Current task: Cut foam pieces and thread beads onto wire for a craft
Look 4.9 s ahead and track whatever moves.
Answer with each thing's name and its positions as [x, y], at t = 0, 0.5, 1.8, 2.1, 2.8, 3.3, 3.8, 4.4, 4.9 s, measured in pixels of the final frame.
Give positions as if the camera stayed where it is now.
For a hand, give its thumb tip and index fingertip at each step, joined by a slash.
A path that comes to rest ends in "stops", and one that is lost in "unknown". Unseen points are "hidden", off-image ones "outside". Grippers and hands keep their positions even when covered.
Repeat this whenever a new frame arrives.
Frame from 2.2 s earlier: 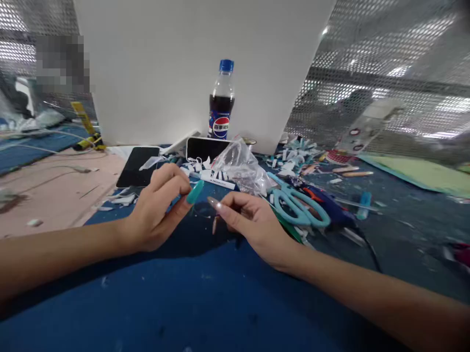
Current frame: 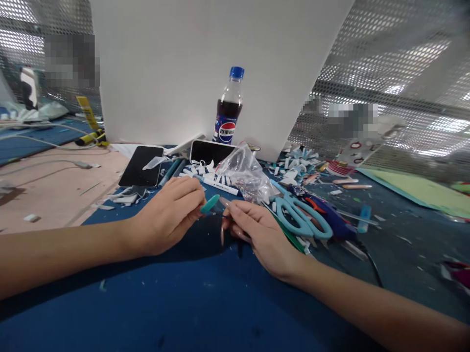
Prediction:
thin wire with green beads: [215, 209] [208, 205] [217, 202] [215, 201] [227, 194] [235, 234] [238, 248] [230, 205] [240, 234]
left hand: [201, 200]/[197, 213] [190, 189]/[191, 207] [187, 168]/[186, 188] [188, 168]/[187, 189] [184, 165]/[185, 185] [186, 215]/[188, 233] [189, 233]/[192, 248] [199, 189]/[194, 210] [194, 226]/[194, 241]
right hand: [227, 199]/[228, 225] [231, 198]/[227, 219] [255, 180]/[237, 213] [256, 182]/[238, 218] [254, 183]/[248, 197] [257, 188]/[282, 230] [253, 184]/[276, 228] [255, 185]/[268, 213] [250, 184]/[282, 231]

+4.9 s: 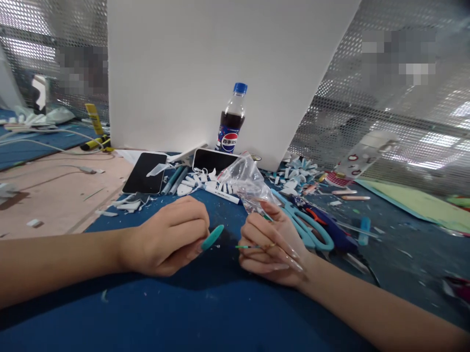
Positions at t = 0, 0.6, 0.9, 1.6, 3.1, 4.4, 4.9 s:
thin wire with green beads: [245, 247] [230, 216] [228, 202] [224, 200] [225, 204] [228, 207] [227, 211]
left hand: [201, 239]/[200, 253] [199, 196]/[199, 215] [196, 186]/[196, 204] [198, 190]/[198, 210] stops
right hand: [253, 196]/[286, 245] [258, 199]/[271, 223] [255, 200]/[251, 202] [251, 201]/[233, 192] [243, 209]/[222, 196] [254, 215]/[254, 214] [258, 216]/[270, 227]

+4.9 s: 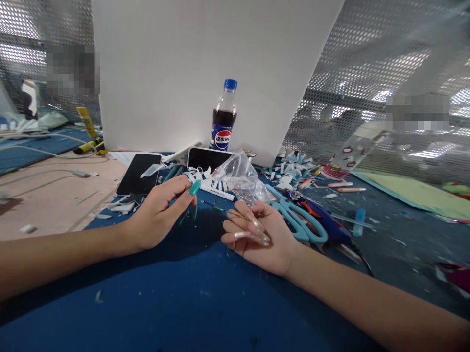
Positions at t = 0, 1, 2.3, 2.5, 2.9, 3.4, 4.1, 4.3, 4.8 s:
thin wire with green beads: [219, 208] [216, 216] [223, 220] [218, 223] [215, 218] [215, 213] stops
left hand: [193, 189]/[191, 208] [192, 188]/[190, 205] [207, 229]/[205, 222] [210, 246]/[209, 222] [204, 220]/[203, 220] [204, 221]/[206, 216] [205, 220]/[208, 218] [205, 219]/[206, 220] [203, 216]/[203, 221]
right hand: [249, 211]/[261, 222] [246, 205]/[255, 218] [252, 192]/[257, 221] [247, 199]/[249, 219] [245, 202]/[246, 214] [241, 205]/[244, 213] [244, 210]/[241, 214] [244, 210]/[242, 216] [242, 210]/[245, 218]

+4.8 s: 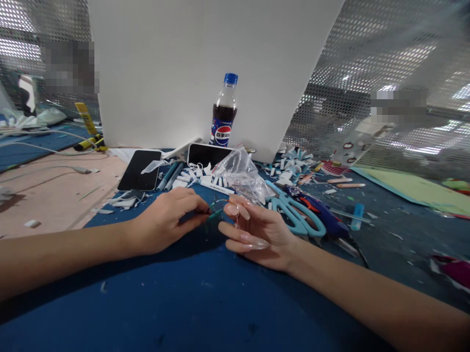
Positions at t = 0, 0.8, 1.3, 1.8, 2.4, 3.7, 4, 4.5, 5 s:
thin wire with green beads: [214, 204] [217, 200] [218, 201] [217, 200] [221, 202] [221, 204] [221, 208] stops
left hand: [204, 211]/[204, 216] [202, 208]/[200, 212] [201, 208]/[198, 212] [196, 204]/[197, 210] [198, 208]/[199, 215] [199, 214]/[203, 223] [197, 219]/[202, 226] [199, 215]/[201, 222] [195, 208]/[195, 218]
right hand: [242, 204]/[245, 212] [243, 197]/[248, 205] [244, 195]/[248, 205] [246, 194]/[252, 207] [248, 194]/[255, 205] [245, 194]/[255, 210] [245, 195]/[254, 210] [249, 194]/[256, 210] [247, 192]/[258, 213]

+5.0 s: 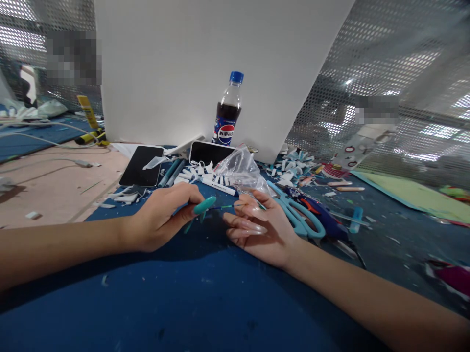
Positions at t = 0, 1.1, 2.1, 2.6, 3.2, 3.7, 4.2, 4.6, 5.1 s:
thin wire with green beads: [226, 207] [226, 207] [213, 206] [206, 209] [199, 219] [192, 226] [190, 227] [189, 228] [190, 240]
left hand: [198, 205]/[198, 215] [191, 199]/[191, 209] [190, 178]/[185, 191] [187, 170]/[182, 188] [190, 175]/[184, 191] [192, 179]/[187, 193] [191, 178]/[185, 193] [192, 179]/[185, 194] [193, 184]/[184, 199]
right hand: [249, 192]/[260, 212] [250, 191]/[263, 217] [232, 201]/[242, 230] [224, 209]/[230, 239] [213, 225]/[222, 257] [212, 228]/[220, 254] [210, 231]/[220, 254] [210, 232]/[218, 253] [211, 233]/[216, 231]

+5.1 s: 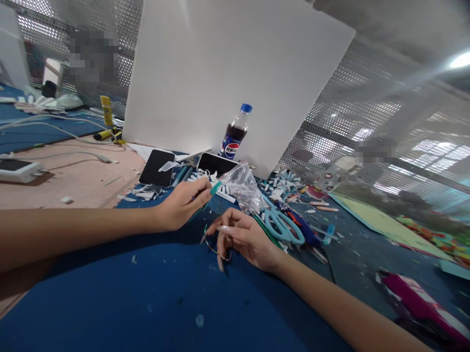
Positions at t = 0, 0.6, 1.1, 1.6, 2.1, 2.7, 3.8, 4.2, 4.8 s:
thin wire with green beads: [207, 233] [220, 215] [223, 216] [225, 218] [222, 226] [216, 226] stops
light blue scissors: [275, 217] [275, 217] [275, 217] [275, 217] [274, 217] [295, 217] [275, 218] [272, 239] [271, 237]
left hand: [211, 190]/[203, 201] [219, 196]/[224, 188] [224, 230]/[237, 226] [224, 202]/[217, 205] [223, 198]/[215, 202] [224, 200]/[217, 202] [220, 206]/[220, 190] [220, 211]/[216, 193] [222, 211]/[221, 189]
right hand: [225, 228]/[227, 228] [217, 223]/[210, 237] [218, 243]/[220, 258] [219, 232]/[219, 230] [287, 234]/[293, 229] [289, 219]/[298, 231] [301, 242]/[282, 252] [292, 277]/[294, 263] [279, 266]/[289, 256]

